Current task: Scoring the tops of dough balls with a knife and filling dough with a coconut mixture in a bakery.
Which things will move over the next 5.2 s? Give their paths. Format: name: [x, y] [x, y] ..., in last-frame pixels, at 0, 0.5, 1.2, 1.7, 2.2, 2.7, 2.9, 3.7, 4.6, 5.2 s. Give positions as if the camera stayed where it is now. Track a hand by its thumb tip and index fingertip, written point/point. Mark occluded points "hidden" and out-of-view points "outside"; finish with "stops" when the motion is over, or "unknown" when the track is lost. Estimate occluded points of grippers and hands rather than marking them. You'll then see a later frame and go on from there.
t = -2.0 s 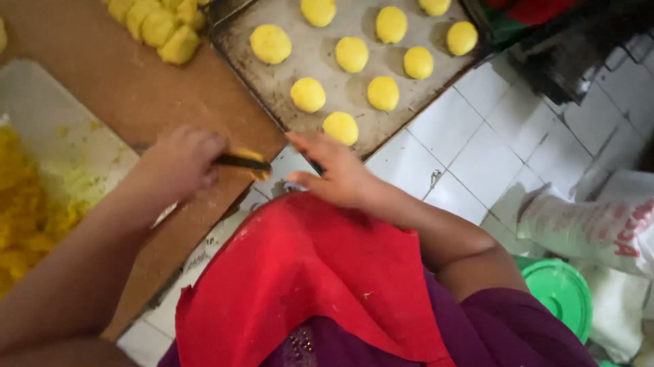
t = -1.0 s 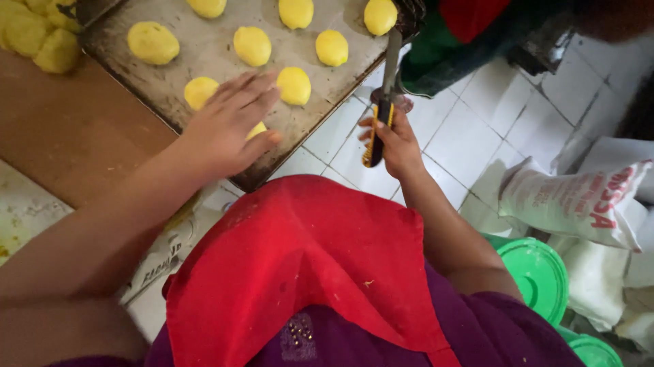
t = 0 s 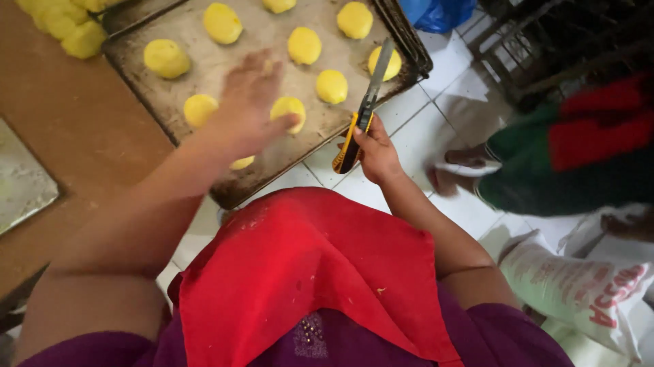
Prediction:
yellow and black utility knife: [364, 112] [429, 85] [442, 45] [183, 86] [197, 98] [224, 115] [253, 118] [217, 128] [197, 151] [230, 156]
left hand: [298, 115]/[283, 61] [165, 137]/[151, 122] [136, 111]/[114, 98] [158, 70]/[148, 56] [150, 63]/[145, 57] [156, 55]/[147, 46] [152, 83]/[148, 82] [182, 118]/[172, 98] [215, 164]/[203, 159] [220, 155]/[211, 146]
right hand: [356, 130]/[358, 116] [422, 91]/[426, 85] [427, 60]/[433, 56] [206, 112]/[171, 70] [238, 130]/[201, 92] [243, 132]/[215, 102] [250, 129]/[247, 90] [246, 159]/[223, 124] [232, 184]/[212, 158] [268, 189]/[241, 158]

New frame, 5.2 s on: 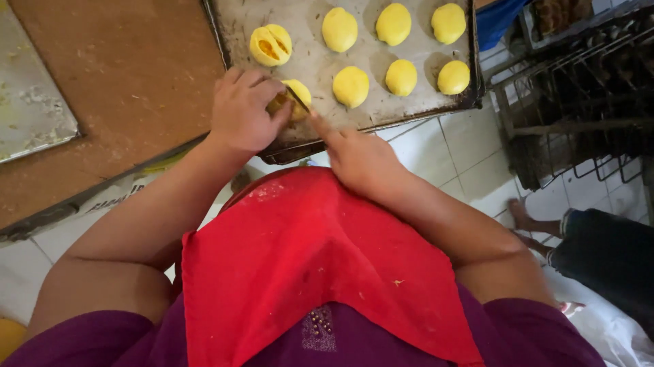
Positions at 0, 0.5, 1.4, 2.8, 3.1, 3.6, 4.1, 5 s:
yellow and black utility knife: [304, 106] [346, 80] [372, 33] outside outside outside outside [438, 42]
left hand: [287, 101]/[281, 89] [344, 99]/[333, 88] [332, 33]/[324, 22] outside outside outside outside [382, 27]/[371, 18]
right hand: [334, 152]/[312, 112] [361, 123]/[354, 87] [390, 81]/[376, 39] [382, 40]/[356, 2] outside outside outside [457, 88]/[440, 46]

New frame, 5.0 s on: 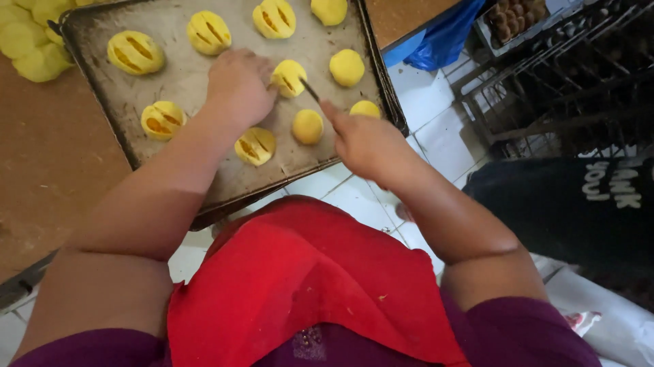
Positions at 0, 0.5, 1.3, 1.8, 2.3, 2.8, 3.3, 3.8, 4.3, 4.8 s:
yellow and black utility knife: [315, 97] [339, 134] [321, 134] [329, 145] [352, 171] [314, 141] [391, 135] [417, 171] [432, 154] [379, 93]
left hand: [277, 84]/[267, 77] [289, 90]/[286, 67] [307, 126]/[298, 116] [291, 134]/[288, 125] [285, 134]/[286, 126] [295, 138]/[293, 135] [348, 128]/[344, 108] [352, 117]/[356, 96] [363, 101]/[361, 93] [330, 68]/[323, 71]
right hand: [342, 137]/[323, 99] [361, 172]/[346, 133] [339, 165]/[322, 130] [347, 181]/[332, 145] [372, 208]/[357, 174] [340, 180]/[316, 145] [395, 168]/[388, 129] [408, 180]/[403, 143] [426, 175]/[421, 138] [393, 135]/[373, 106]

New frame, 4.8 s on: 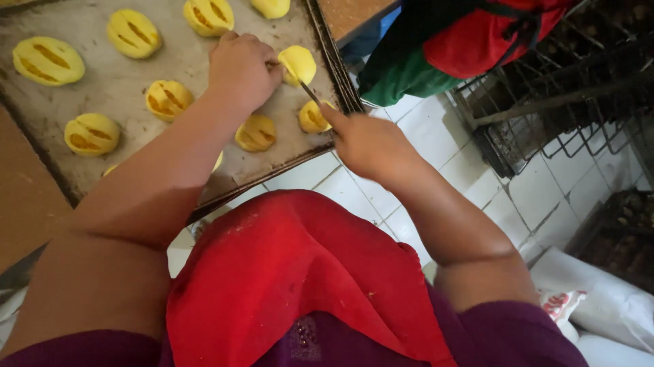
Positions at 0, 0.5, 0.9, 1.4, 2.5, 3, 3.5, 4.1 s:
yellow and black utility knife: [312, 95] [327, 98] [290, 13] [295, 29] outside outside outside hidden
baking tray with dough balls: [174, 92] [174, 92] [174, 92] [174, 92] [174, 92] [182, 101] [124, 117] [426, 237]
left hand: [276, 67]/[271, 70] [280, 58]/[280, 62] [266, 12]/outside outside [14, 214]/outside [98, 176]/[91, 171] [42, 225]/[14, 173] [277, 209]/[293, 206]
right hand: [342, 137]/[322, 106] [355, 132]/[333, 102] [318, 61]/[301, 21] [328, 72]/[307, 37] [257, 227]/[248, 202] [190, 248]/[191, 227] [314, 246]/[311, 232] [608, 324]/[542, 275]

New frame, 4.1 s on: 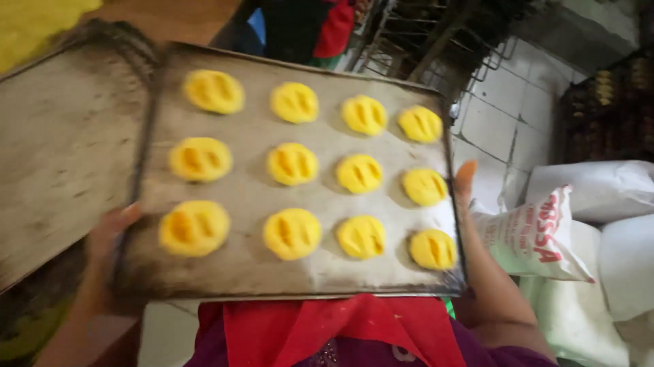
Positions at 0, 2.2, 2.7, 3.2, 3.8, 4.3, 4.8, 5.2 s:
empty metal baking tray: [61, 153] [61, 153] [61, 153] [61, 153] [61, 153] [142, 121] [133, 89] [118, 89]
left hand: [158, 207]/[184, 205] [431, 55]/[423, 48] [392, 38]/[379, 42] [420, 57]/[406, 64] [315, 172]/[300, 182] [82, 194]/[86, 208] [96, 184]/[80, 193] [109, 191]/[89, 184]

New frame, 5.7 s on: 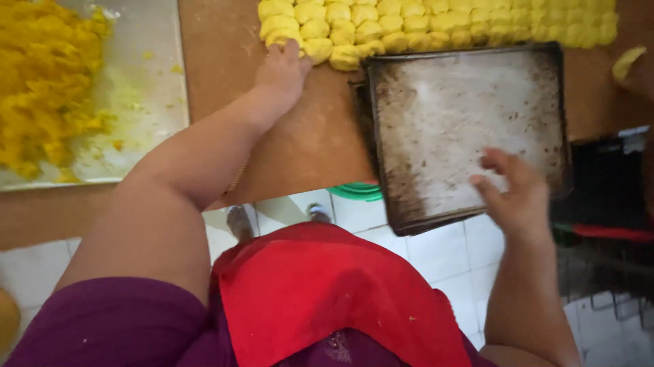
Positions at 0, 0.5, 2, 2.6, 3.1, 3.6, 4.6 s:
yellow dough piece: [283, 42] [172, 175] [204, 115] [347, 122] [234, 144] [232, 137] [232, 137]
yellow dough piece: hidden [138, 106] [84, 55] [39, 96] [229, 71] stops
yellow dough piece: hidden [239, 59] [279, 70] stops
left hand: [304, 68]/[307, 65] [115, 194]/[125, 192] [46, 43]/outside [84, 94]/[88, 94] [240, 110]/[249, 98] [228, 126]/[203, 111] [239, 87]/[235, 78]
right hand: [476, 177]/[489, 153] [208, 183]/[226, 162] [177, 135]/[164, 112] [343, 136]/[355, 133] [251, 145]/[235, 111] [311, 154]/[313, 135] [327, 182]/[329, 163]

